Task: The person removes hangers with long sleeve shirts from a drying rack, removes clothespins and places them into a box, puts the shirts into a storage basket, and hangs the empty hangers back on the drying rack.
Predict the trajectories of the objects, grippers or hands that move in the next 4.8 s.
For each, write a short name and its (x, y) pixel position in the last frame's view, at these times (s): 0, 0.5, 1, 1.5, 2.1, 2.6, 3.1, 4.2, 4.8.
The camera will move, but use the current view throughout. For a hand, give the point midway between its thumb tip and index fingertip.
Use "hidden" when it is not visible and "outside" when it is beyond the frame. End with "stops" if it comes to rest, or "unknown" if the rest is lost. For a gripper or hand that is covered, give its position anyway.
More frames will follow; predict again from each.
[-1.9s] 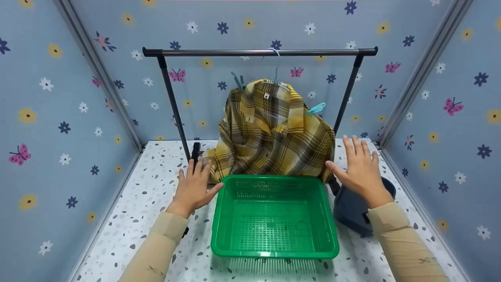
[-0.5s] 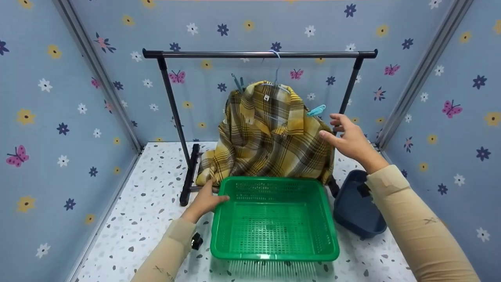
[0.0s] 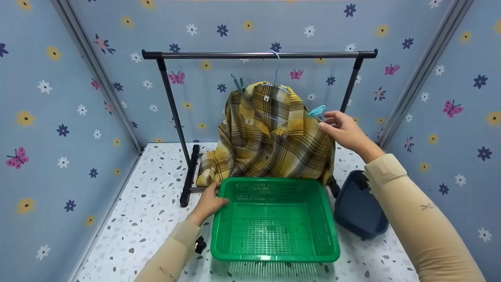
light blue wire hanger: (276, 81) (276, 81) (276, 81) (275, 82) (273, 83) (271, 82) (274, 79) (279, 71) (281, 65)
light turquoise clothespin: (316, 111) (316, 111) (316, 111) (314, 113) (313, 114) (312, 109) (314, 104) (326, 95) (332, 87)
dark teal clothespin: (238, 84) (238, 84) (238, 84) (238, 83) (234, 85) (233, 85) (234, 79) (229, 74) (228, 72)
left hand: (220, 188) (220, 188) (220, 188) (219, 188) (220, 189) (221, 189) (220, 188) (220, 187) (215, 170)
right hand: (315, 117) (307, 116) (301, 117) (297, 123) (297, 128) (296, 125) (299, 120) (307, 113) (313, 109)

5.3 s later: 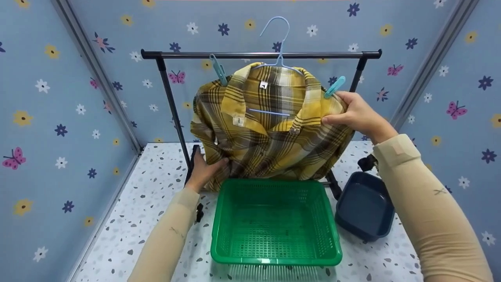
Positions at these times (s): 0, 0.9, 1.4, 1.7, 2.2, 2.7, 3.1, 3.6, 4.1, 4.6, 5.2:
yellow plaid shirt: (271, 128) (271, 124) (273, 122) (275, 122) (276, 122) (275, 116) (273, 107) (275, 119) (281, 149) (283, 186) (283, 193)
light blue wire hanger: (279, 63) (272, 61) (268, 62) (268, 64) (273, 65) (281, 63) (285, 50) (282, 62) (280, 88) (276, 124) (283, 136)
light turquoise clothespin: (334, 87) (324, 87) (317, 88) (317, 91) (320, 94) (330, 94) (334, 89) (334, 92) (332, 113) (325, 141) (327, 154)
dark teal clothespin: (219, 70) (214, 65) (212, 65) (213, 66) (218, 66) (224, 59) (223, 39) (221, 61) (223, 92) (227, 133) (238, 140)
left hand: (205, 148) (252, 158) (277, 154) (286, 151) (280, 151) (270, 134) (265, 117) (283, 113) (287, 140) (286, 191) (273, 202)
right hand: (316, 109) (304, 106) (298, 107) (297, 110) (300, 112) (308, 111) (311, 107) (314, 114) (314, 133) (313, 160) (313, 170)

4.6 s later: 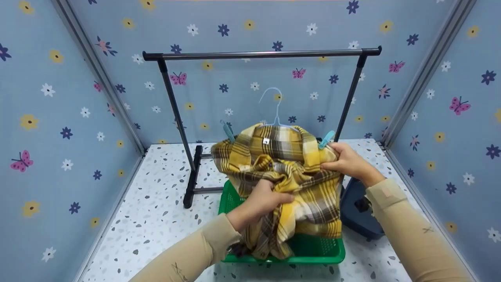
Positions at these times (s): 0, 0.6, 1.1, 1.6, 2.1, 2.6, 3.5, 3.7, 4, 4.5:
yellow plaid shirt: (285, 184) (286, 192) (283, 196) (282, 199) (282, 202) (281, 202) (280, 203) (280, 203) (279, 201) (279, 199)
light blue wire hanger: (277, 123) (284, 134) (283, 140) (281, 146) (280, 148) (278, 149) (276, 152) (276, 151) (275, 150) (272, 146)
light turquoise clothespin: (326, 139) (328, 152) (329, 157) (328, 162) (328, 163) (328, 162) (327, 162) (327, 161) (327, 159) (324, 152)
dark teal clothespin: (229, 132) (240, 139) (238, 147) (235, 153) (234, 157) (230, 160) (230, 167) (229, 167) stops
left hand: (288, 189) (275, 201) (263, 222) (249, 207) (228, 168) (233, 174) (232, 191) (232, 191) stops
right hand: (315, 158) (315, 168) (317, 175) (318, 181) (319, 183) (318, 180) (319, 180) (319, 179) (321, 175) (321, 155)

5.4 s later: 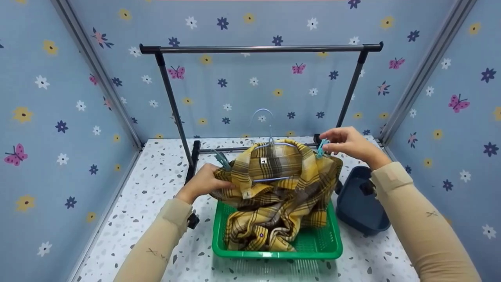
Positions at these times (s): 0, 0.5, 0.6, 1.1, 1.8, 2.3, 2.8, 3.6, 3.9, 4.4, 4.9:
light turquoise clothespin: (322, 147) (322, 148) (321, 149) (321, 151) (322, 149) (331, 144) (346, 144) (360, 159) (361, 167) (361, 178) (357, 199)
right hand: (315, 140) (317, 142) (318, 142) (318, 144) (321, 141) (331, 135) (346, 136) (360, 151) (360, 158) (357, 175) (352, 192)

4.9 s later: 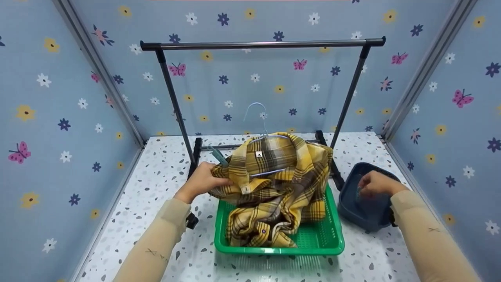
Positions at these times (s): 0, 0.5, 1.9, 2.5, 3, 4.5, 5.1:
light turquoise clothespin: (359, 195) (355, 204) (349, 202) stops
right hand: (354, 189) (349, 197) (349, 167) (345, 157) (342, 152) (309, 143) (300, 142)

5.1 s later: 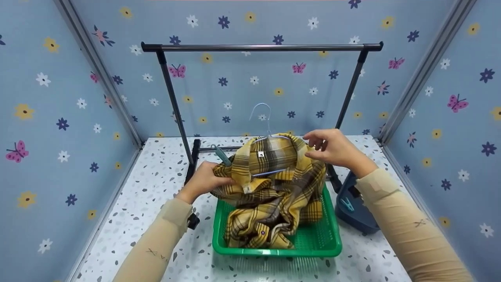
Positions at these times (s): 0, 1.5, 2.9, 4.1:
right hand: (299, 144) (265, 147) (227, 149) (217, 154)

